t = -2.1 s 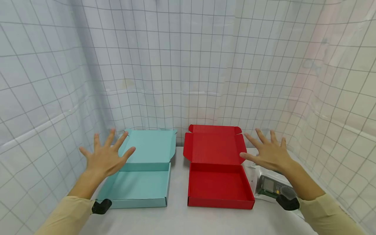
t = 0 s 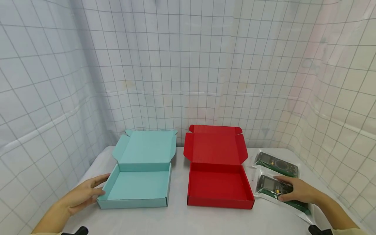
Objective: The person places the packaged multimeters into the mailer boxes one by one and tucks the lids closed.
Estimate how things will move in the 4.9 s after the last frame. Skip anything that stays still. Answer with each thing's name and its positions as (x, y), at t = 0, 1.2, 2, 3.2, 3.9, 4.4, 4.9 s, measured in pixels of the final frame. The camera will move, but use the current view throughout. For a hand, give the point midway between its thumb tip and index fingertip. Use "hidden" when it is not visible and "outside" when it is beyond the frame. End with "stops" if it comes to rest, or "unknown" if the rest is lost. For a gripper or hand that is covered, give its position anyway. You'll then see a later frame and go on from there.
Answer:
green multimeter in clear bag: (282, 192) (286, 186) (278, 171) (253, 163) (238, 163) (226, 162) (217, 163)
right hand: (270, 187) (275, 184) (265, 170) (240, 163) (226, 162) (215, 162) (206, 161)

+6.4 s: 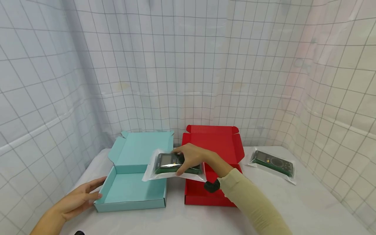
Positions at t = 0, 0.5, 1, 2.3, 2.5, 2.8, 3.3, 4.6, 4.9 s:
green multimeter in clear bag: (176, 165) (165, 168) (155, 170) (134, 184) (134, 184) (134, 185) (137, 187) stops
left hand: (100, 186) (100, 186) (100, 186) (101, 185) (100, 185) (100, 185) (100, 185) (101, 169) (103, 159)
right hand: (168, 163) (156, 166) (147, 168) (125, 181) (125, 182) (125, 183) (128, 184) (142, 161) (147, 152)

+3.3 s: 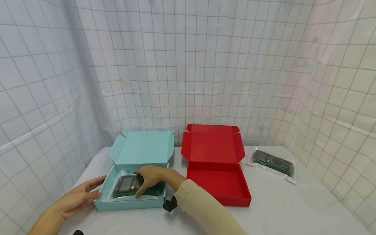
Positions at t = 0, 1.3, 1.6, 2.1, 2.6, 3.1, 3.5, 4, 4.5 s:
left hand: (100, 184) (101, 168) (103, 158) (103, 146) (105, 148) (109, 151) stops
right hand: (128, 183) (142, 160) (148, 151) (155, 141) (165, 139) (163, 144) (161, 144) stops

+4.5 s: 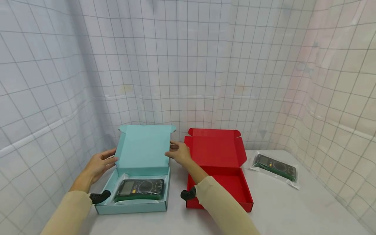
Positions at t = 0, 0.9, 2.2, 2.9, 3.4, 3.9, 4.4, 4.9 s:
light blue mailer box: (140, 172) (139, 170) (138, 170) (137, 171) (136, 172) (135, 175) (134, 178) (134, 179)
left hand: (113, 153) (109, 154) (106, 161) (107, 165) (105, 164) (105, 167) (106, 169) (104, 171)
right hand: (162, 147) (161, 149) (159, 156) (158, 160) (158, 162) (158, 165) (156, 167) (160, 170)

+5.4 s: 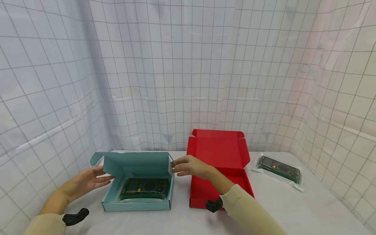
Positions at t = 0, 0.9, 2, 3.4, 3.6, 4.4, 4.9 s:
light blue mailer box: (140, 178) (138, 180) (137, 183) (137, 188) (138, 189) stops
left hand: (100, 167) (96, 162) (97, 175) unknown
right hand: (166, 165) (161, 162) (161, 176) (162, 187) (162, 187) (160, 191) (156, 195)

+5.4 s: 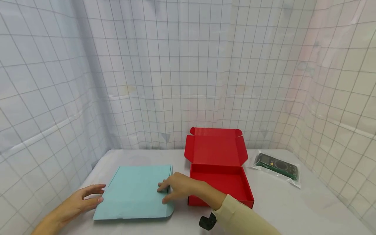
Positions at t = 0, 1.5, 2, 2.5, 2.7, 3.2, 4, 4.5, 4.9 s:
left hand: (98, 192) (93, 208) (94, 206) (96, 204) (101, 195) (117, 199) stops
right hand: (154, 196) (154, 195) (154, 195) (154, 195) (154, 195) (155, 195) (163, 196) (164, 204) (162, 207)

